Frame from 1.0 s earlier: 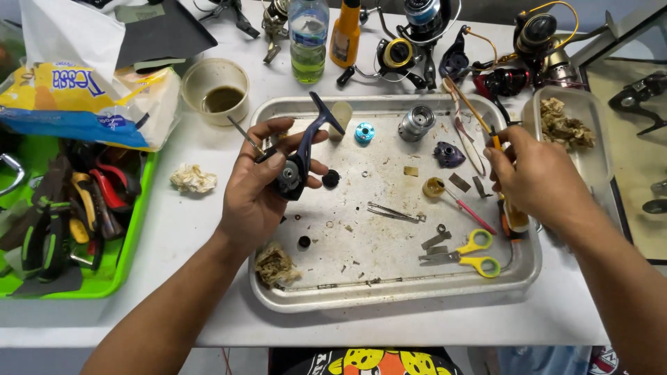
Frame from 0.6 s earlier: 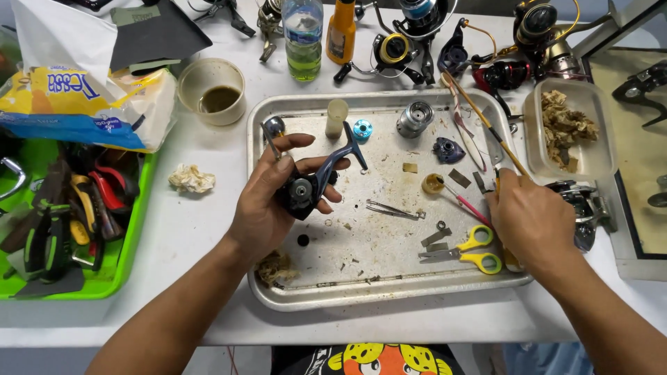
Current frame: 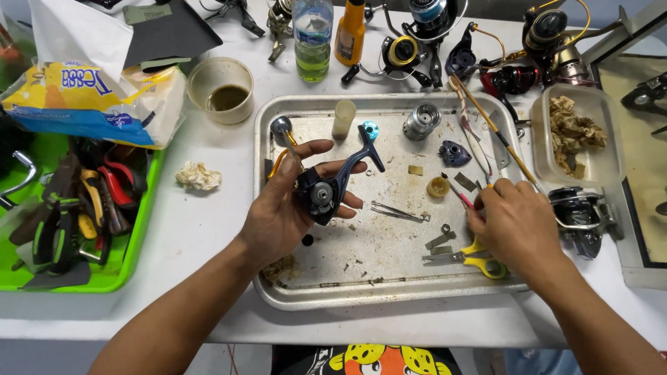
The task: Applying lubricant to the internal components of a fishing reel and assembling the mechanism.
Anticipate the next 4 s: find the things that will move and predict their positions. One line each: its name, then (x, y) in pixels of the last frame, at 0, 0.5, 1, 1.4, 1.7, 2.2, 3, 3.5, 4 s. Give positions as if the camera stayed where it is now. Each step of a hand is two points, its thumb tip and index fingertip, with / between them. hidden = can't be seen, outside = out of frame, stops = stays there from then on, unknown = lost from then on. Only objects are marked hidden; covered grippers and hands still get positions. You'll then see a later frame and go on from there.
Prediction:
dark blue fishing reel body: (323, 194) (325, 194) (331, 196) (335, 198) (338, 198) (339, 198) (352, 210) stops
pink-handled small brush: (466, 201) (502, 181) (485, 177) (476, 172) (476, 172) (522, 177) (426, 230) (426, 241) (428, 242)
left hand: (293, 161)/(330, 146) (292, 158)/(334, 145) (298, 161)/(339, 149) (303, 166)/(342, 152) (304, 166)/(344, 153) (305, 168)/(347, 153) (310, 183)/(361, 164) stops
right hand: (466, 213)/(482, 202) (505, 180)/(497, 173) (480, 180)/(471, 174) (472, 177)/(462, 171) (468, 177)/(460, 171) (514, 182)/(504, 174) (419, 237)/(409, 223) (414, 246)/(404, 235) (413, 244)/(405, 230)

